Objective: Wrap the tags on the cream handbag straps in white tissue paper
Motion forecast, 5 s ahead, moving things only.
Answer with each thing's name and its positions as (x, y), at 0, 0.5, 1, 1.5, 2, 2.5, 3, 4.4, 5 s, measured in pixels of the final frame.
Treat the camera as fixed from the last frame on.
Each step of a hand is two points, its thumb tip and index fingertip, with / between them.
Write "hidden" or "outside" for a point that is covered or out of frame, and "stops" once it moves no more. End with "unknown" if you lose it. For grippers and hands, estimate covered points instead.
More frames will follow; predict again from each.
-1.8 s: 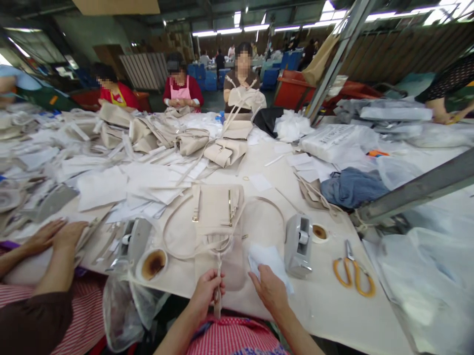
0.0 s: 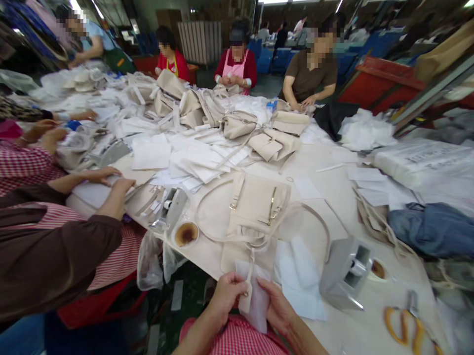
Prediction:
cream handbag strap tag: (246, 297) (244, 298) (246, 300) (248, 298) (250, 298) (255, 299) (275, 292) (262, 284) (249, 294)
white tissue paper sheet: (255, 294) (252, 298) (253, 297) (249, 300) (249, 301) (257, 301) (280, 297) (264, 294) (249, 298)
left hand: (249, 287)/(244, 287) (245, 290)/(236, 279) (246, 292)/(240, 292) (243, 290)/(243, 286) (247, 284)/(248, 279) (259, 280)/(256, 280) (272, 272)/(264, 272) (266, 269)/(265, 269) (255, 273)/(253, 280)
right hand: (256, 279)/(251, 277) (255, 277)/(246, 278) (247, 284)/(247, 279) (246, 284)/(249, 278) (247, 283)/(251, 272) (253, 281)/(258, 270) (287, 322)/(293, 305) (270, 329)/(257, 300) (257, 307)/(253, 290)

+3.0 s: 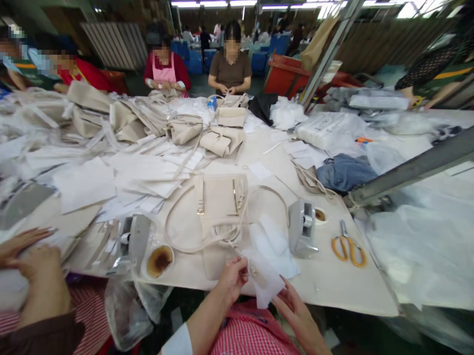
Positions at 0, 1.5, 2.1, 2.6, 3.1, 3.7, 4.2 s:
cream handbag strap tag: (257, 276) (247, 275) (237, 291) (226, 292) (223, 291) (226, 287) (230, 289)
white tissue paper sheet: (263, 278) (251, 282) (238, 294) (226, 295) (223, 296) (224, 293) (229, 296)
left hand: (250, 259)/(245, 262) (246, 260)/(246, 260) (238, 268)/(238, 275) (228, 273)/(227, 275) (223, 267)/(227, 275) (232, 267)/(231, 275) (233, 267)/(234, 277)
right hand: (273, 297)/(276, 278) (263, 311)/(247, 292) (246, 299)/(240, 285) (228, 266)/(234, 272) (223, 263)/(231, 272) (232, 260)/(234, 267) (228, 265)/(234, 270)

